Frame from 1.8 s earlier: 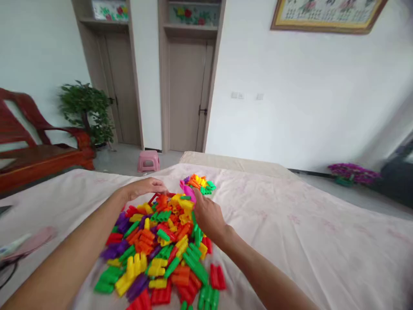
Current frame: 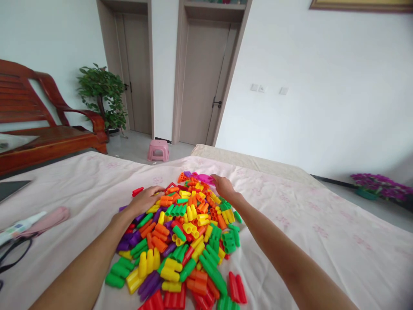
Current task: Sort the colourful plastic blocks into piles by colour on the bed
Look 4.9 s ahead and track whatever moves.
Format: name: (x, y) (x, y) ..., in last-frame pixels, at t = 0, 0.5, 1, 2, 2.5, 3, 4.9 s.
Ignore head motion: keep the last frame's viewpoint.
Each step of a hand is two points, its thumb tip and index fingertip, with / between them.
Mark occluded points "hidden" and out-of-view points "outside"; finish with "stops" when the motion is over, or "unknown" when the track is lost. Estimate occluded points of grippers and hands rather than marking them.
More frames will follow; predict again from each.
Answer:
pink paw-shaped plastic plate: (206, 179) (247, 201) (227, 210) (238, 214) (239, 254) (208, 211) hidden
heap of colourful plastic blocks: (181, 237) (182, 242) (181, 231) (174, 247) (177, 237) (163, 225) (171, 221)
left hand: (165, 192)/(167, 191) outside/(195, 242) (181, 264)/(189, 225) outside/(189, 271) (214, 301)/(218, 270) (183, 202)/(187, 189) (179, 190)/(178, 188)
right hand: (215, 181)/(211, 179) (252, 209)/(248, 206) (227, 222)/(224, 222) (247, 226)/(242, 214) (244, 267)/(237, 255) (217, 206)/(213, 196) unknown

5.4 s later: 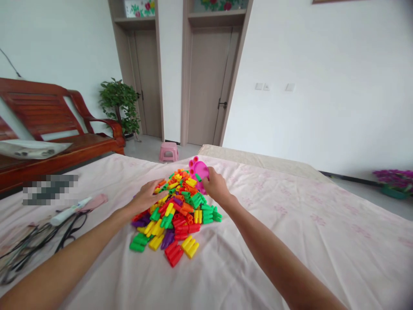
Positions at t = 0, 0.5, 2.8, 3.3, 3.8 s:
pink paw-shaped plastic plate: (199, 171) hidden hidden (219, 181) (220, 183)
heap of colourful plastic blocks: (174, 211) (178, 209) (191, 212) (189, 210) (193, 211)
left hand: (167, 192)/(165, 181) (160, 226)/(157, 196) (188, 165)/(186, 169) (191, 165)/(191, 173) (199, 177)/(199, 176)

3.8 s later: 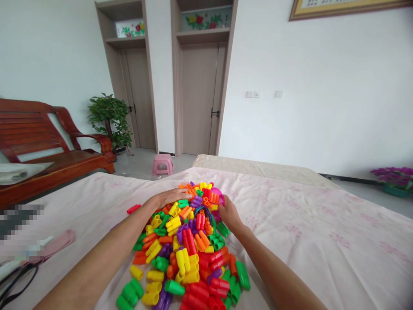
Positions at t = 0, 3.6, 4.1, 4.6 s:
pink paw-shaped plastic plate: (217, 201) hidden (213, 198) (245, 227)
heap of colourful plastic blocks: (186, 243) (188, 237) (187, 236) (179, 236)
teal square frame piece: (203, 214) hidden hidden (218, 199)
left hand: (191, 197)/(191, 195) (199, 267)/(199, 225) (184, 208)/(187, 192) outside

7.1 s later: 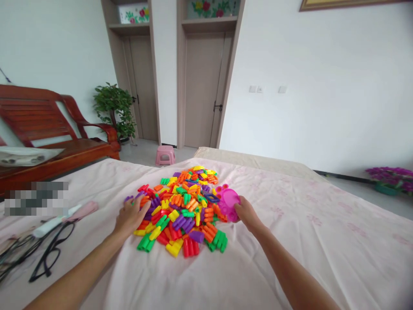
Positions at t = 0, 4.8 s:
pink paw-shaped plastic plate: (228, 203) (245, 195)
heap of colourful plastic blocks: (182, 209) (204, 216)
right hand: (237, 205)/(233, 199) (252, 201)/(249, 199)

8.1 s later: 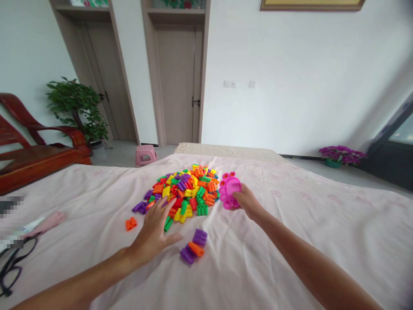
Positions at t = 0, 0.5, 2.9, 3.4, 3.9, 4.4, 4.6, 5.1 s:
pink paw-shaped plastic plate: (230, 190) (207, 226) (236, 191) (253, 194) (270, 197) (287, 200) (286, 200) (233, 207)
left hand: (180, 232)/(175, 200) (193, 219)/(195, 201) (173, 201)/(163, 190) (182, 213)/(172, 193) (171, 211)/(168, 195) (171, 212)/(168, 196) (173, 214)/(168, 195) (187, 222)/(180, 193)
right hand: (231, 196)/(227, 190) (209, 229)/(204, 223) (235, 195)/(235, 194) unknown

